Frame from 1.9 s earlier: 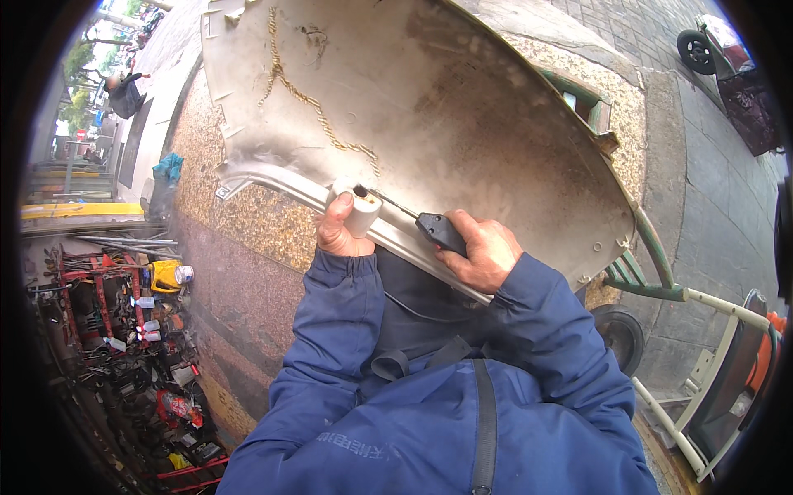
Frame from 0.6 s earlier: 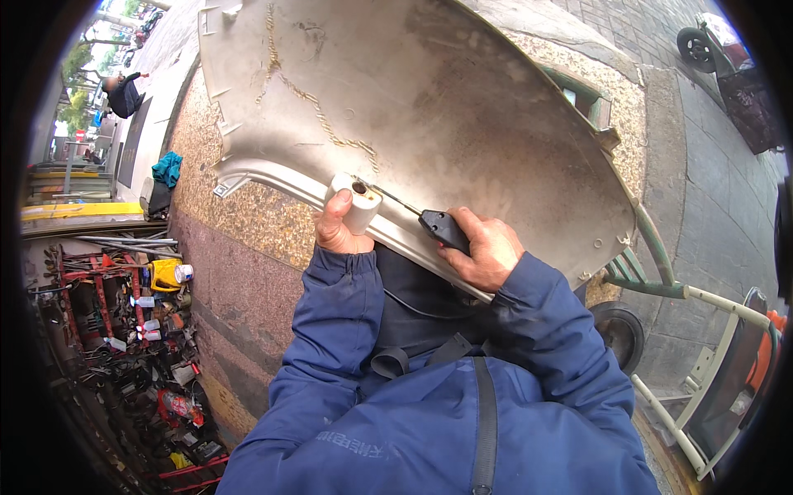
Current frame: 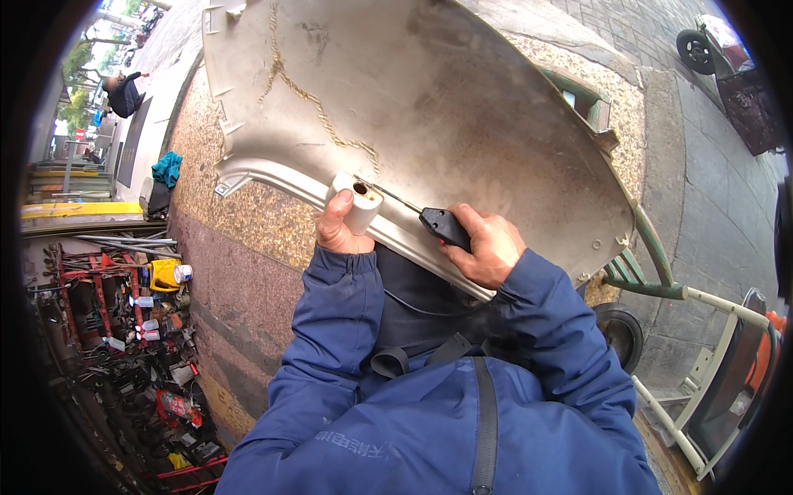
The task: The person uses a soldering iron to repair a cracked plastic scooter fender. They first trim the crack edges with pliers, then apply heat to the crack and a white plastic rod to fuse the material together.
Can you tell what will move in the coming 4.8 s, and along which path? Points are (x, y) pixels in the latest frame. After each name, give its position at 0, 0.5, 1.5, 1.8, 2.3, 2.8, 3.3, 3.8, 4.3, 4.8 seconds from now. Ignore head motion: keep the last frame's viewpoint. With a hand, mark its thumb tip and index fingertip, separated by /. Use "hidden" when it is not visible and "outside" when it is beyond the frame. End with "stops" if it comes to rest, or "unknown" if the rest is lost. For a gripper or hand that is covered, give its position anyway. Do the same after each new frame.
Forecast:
black soldering iron: (437, 223) (439, 226) (443, 229) (441, 230) (438, 228) (434, 224) (435, 222) (441, 232) (441, 243) (445, 244)
right hand: (445, 248)/(450, 223) (448, 253)/(452, 223) (450, 257)/(453, 222) (448, 257)/(452, 224) (445, 255)/(448, 225) (442, 250)/(446, 223) (442, 248)/(447, 220) (447, 258)/(451, 228) (447, 269)/(450, 238) (452, 270)/(454, 238)

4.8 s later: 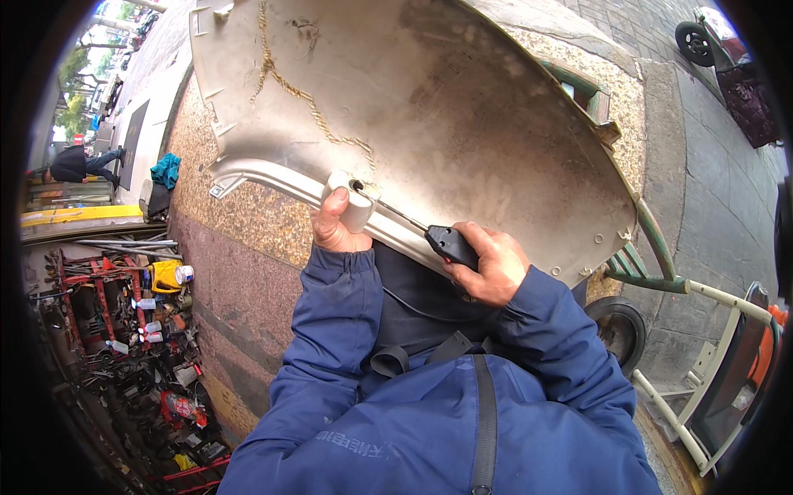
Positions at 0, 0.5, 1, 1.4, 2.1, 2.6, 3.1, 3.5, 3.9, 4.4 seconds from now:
black soldering iron: (444, 240) (447, 239) (444, 242) (446, 233) (447, 227) (448, 229) (448, 229) (448, 230) (448, 227) (436, 200)
right hand: (452, 267)/(453, 234) (454, 265)/(456, 233) (451, 266)/(453, 234) (450, 255)/(455, 223) (448, 249)/(458, 221) (451, 251)/(460, 221) (450, 250)/(459, 222) (451, 250)/(461, 222) (450, 247)/(460, 219) (441, 224)/(450, 195)

